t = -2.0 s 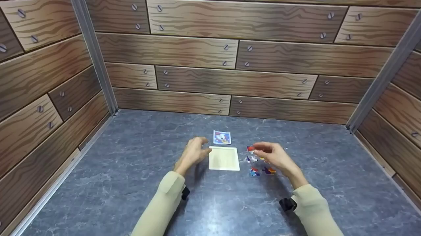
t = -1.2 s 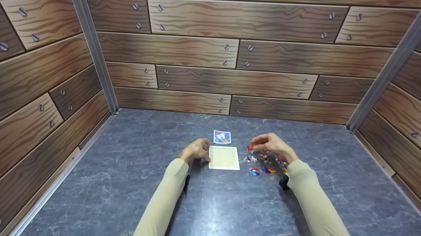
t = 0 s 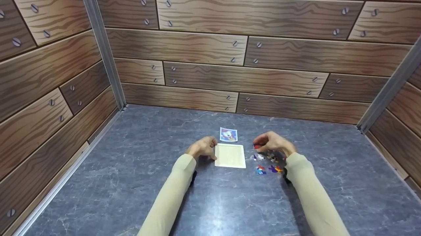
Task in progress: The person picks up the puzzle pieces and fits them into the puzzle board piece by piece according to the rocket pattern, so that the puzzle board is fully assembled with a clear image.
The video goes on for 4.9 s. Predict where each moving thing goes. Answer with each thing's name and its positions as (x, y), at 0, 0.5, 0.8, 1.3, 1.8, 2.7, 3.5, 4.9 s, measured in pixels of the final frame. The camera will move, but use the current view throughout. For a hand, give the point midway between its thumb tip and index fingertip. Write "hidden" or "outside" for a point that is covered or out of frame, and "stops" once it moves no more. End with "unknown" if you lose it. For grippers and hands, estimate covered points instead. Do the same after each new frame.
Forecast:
red corner puzzle piece: (257, 147) (257, 147) (257, 146) (256, 144) (252, 142) (233, 148) (224, 149) (221, 148)
right hand: (260, 149) (260, 150) (260, 150) (258, 146) (255, 144) (237, 148) (230, 150) (229, 153)

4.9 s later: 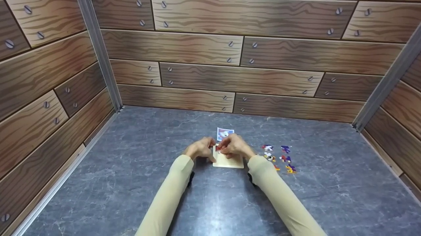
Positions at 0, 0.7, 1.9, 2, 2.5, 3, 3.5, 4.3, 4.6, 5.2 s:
right hand: (226, 153) (230, 152) (262, 146) (264, 146) (271, 148) (271, 150) (270, 150) (269, 148) (268, 147) (264, 146)

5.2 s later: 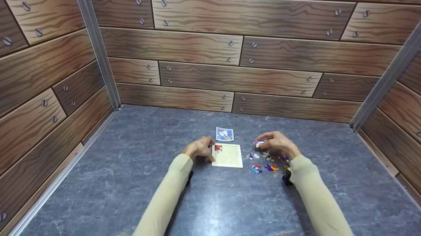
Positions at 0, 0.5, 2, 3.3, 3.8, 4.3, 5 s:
white, red and purple puzzle piece: (259, 144) (249, 145) (228, 147) stops
right hand: (263, 146) (254, 147) (235, 149) (233, 150) (231, 151) (232, 151) (235, 149)

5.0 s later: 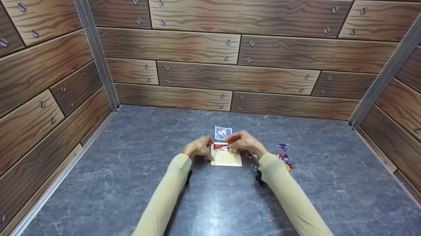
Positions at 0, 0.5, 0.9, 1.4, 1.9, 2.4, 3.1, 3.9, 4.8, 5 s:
dark purple corner puzzle piece: (284, 146) (284, 146) (284, 146) (284, 146) (284, 146) (284, 146) (284, 146) (283, 146) (281, 142) (276, 141)
right hand: (234, 147) (237, 148) (244, 149) (257, 147) (268, 146) (280, 146) (285, 148) (284, 150) (281, 144) (276, 143)

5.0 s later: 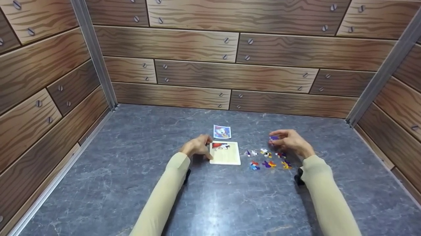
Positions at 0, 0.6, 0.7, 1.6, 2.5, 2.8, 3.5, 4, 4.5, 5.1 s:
dark purple corner puzzle piece: (274, 139) (262, 139) (259, 140) (244, 145) (235, 146) (233, 146) stops
right hand: (275, 142) (264, 143) (262, 143) (249, 144) (239, 146) (238, 146) (237, 148) (237, 150) (237, 149) (242, 147)

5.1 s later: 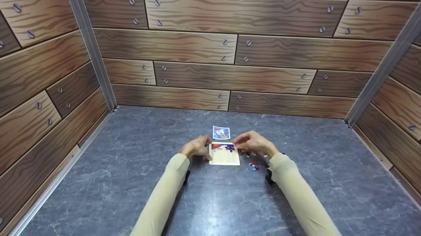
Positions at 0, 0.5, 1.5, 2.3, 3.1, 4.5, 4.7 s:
purple and white edge puzzle piece: (251, 154) (251, 154) (249, 154) (249, 153) (247, 149) (226, 150) (223, 151)
right hand: (241, 148) (248, 151) (253, 157) (253, 158) (250, 151) (230, 153) (227, 154)

